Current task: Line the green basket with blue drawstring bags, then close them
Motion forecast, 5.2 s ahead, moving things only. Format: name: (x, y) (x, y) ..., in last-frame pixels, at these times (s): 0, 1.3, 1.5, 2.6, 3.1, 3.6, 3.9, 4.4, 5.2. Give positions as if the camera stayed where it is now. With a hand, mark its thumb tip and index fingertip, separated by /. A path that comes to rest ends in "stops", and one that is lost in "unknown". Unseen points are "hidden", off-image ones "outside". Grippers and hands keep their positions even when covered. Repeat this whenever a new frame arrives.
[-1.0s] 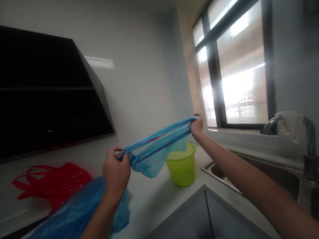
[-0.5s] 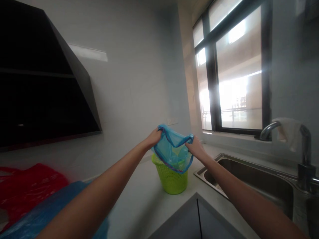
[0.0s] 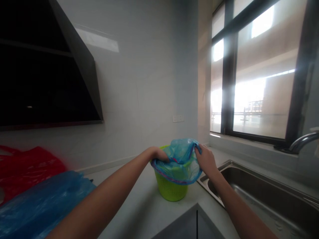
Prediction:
blue drawstring bag: (178, 163) (172, 159) (172, 159) (174, 156) (176, 159) (177, 158) (175, 158) stops
left hand: (170, 165)/(169, 164) (162, 151)/(163, 153) (160, 149)/(162, 148) (164, 147)/(162, 148) unknown
right hand: (196, 147)/(195, 148) (188, 149)/(191, 150) (188, 149)/(189, 149) unknown

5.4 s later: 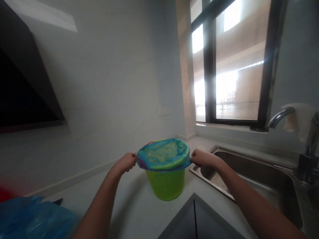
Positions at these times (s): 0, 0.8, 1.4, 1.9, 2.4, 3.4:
blue drawstring bag: (164, 154) (168, 156) (166, 160) (164, 159) (164, 161) (166, 159)
left hand: (138, 160)/(138, 161) (144, 158)/(145, 159) (145, 148)/(146, 149) (146, 150)/(145, 154) (148, 156)/(147, 158) (142, 152)/(144, 147)
right hand: (192, 162)/(197, 165) (192, 149)/(193, 145) (191, 149)/(188, 145) (187, 149)/(183, 146) (192, 152)/(193, 159) (192, 147)/(196, 147)

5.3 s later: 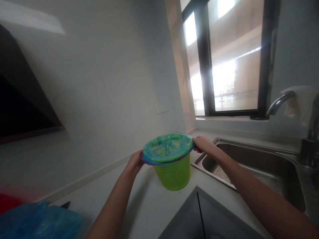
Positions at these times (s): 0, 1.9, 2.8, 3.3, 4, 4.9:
blue drawstring bag: (168, 148) (167, 153) (164, 153) (168, 153) (165, 152) (163, 154)
green plastic basket: (171, 165) (171, 170) (168, 169) (170, 169) (168, 170) (167, 169)
left hand: (148, 150)/(148, 151) (145, 153)/(145, 153) (136, 148)/(135, 148) (139, 148)/(137, 150) (141, 153)/(141, 155) unknown
right hand: (191, 141)/(194, 148) (191, 143)/(192, 143) (188, 147)/(190, 147) (193, 140)/(194, 140) (186, 140)/(187, 137) (187, 151)/(189, 153)

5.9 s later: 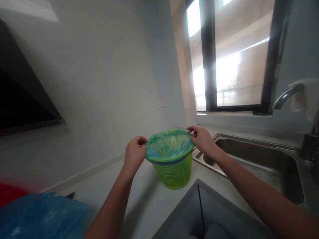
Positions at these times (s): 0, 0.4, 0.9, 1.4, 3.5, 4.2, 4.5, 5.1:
left hand: (144, 147)/(147, 143) (143, 144)/(145, 142) (142, 144)/(143, 145) (150, 145)/(150, 144) (151, 147)/(151, 147) (141, 139)/(140, 141) (147, 138)/(144, 138) (141, 140)/(138, 145)
right hand: (194, 137)/(187, 131) (190, 135)/(186, 127) (191, 143)/(195, 148) (191, 143)/(193, 144) (193, 136)/(193, 137) (194, 136)/(195, 135) (195, 138)/(193, 135) (193, 135)/(194, 136)

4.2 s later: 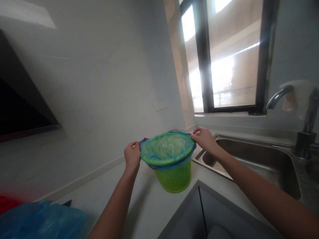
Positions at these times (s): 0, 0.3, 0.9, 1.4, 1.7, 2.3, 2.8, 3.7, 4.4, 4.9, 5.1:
left hand: (140, 142)/(139, 144) (146, 140)/(143, 141) (140, 143)/(137, 148) (146, 148)/(147, 150) (144, 148)/(145, 151) (144, 143)/(143, 146) (143, 146)/(143, 144) (147, 151)/(147, 151) (145, 151)/(146, 151) (144, 152)/(145, 152) (144, 154)/(145, 153)
right hand: (192, 137)/(193, 136) (193, 139)/(192, 136) (192, 136)/(192, 137) (190, 141)/(196, 141) (191, 139)/(194, 139) (192, 136)/(194, 133) (196, 134)/(196, 137) (194, 132)/(199, 137) (193, 131)/(193, 130) (186, 139)/(186, 130) (188, 134)/(189, 127)

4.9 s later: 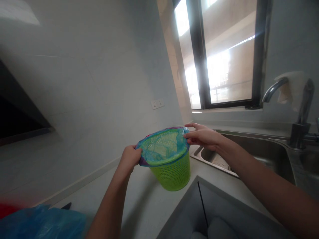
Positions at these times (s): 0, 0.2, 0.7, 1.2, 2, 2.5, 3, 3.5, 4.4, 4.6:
blue drawstring bag: (162, 147) (164, 146) (160, 148) (163, 149) (161, 149) (163, 152) (158, 150) (156, 152) (155, 147) (159, 150)
left hand: (141, 151)/(143, 151) (142, 153)/(143, 152) (137, 152)/(138, 150) (134, 147)/(133, 151) (137, 141)/(138, 141) (137, 140)/(137, 142) unknown
right hand: (184, 136)/(184, 127) (186, 131)/(186, 124) (181, 139)/(173, 136) (188, 131)/(187, 129) (186, 133)/(186, 132) (180, 138)/(181, 137) (177, 130)/(178, 135) (179, 137)/(176, 132) stops

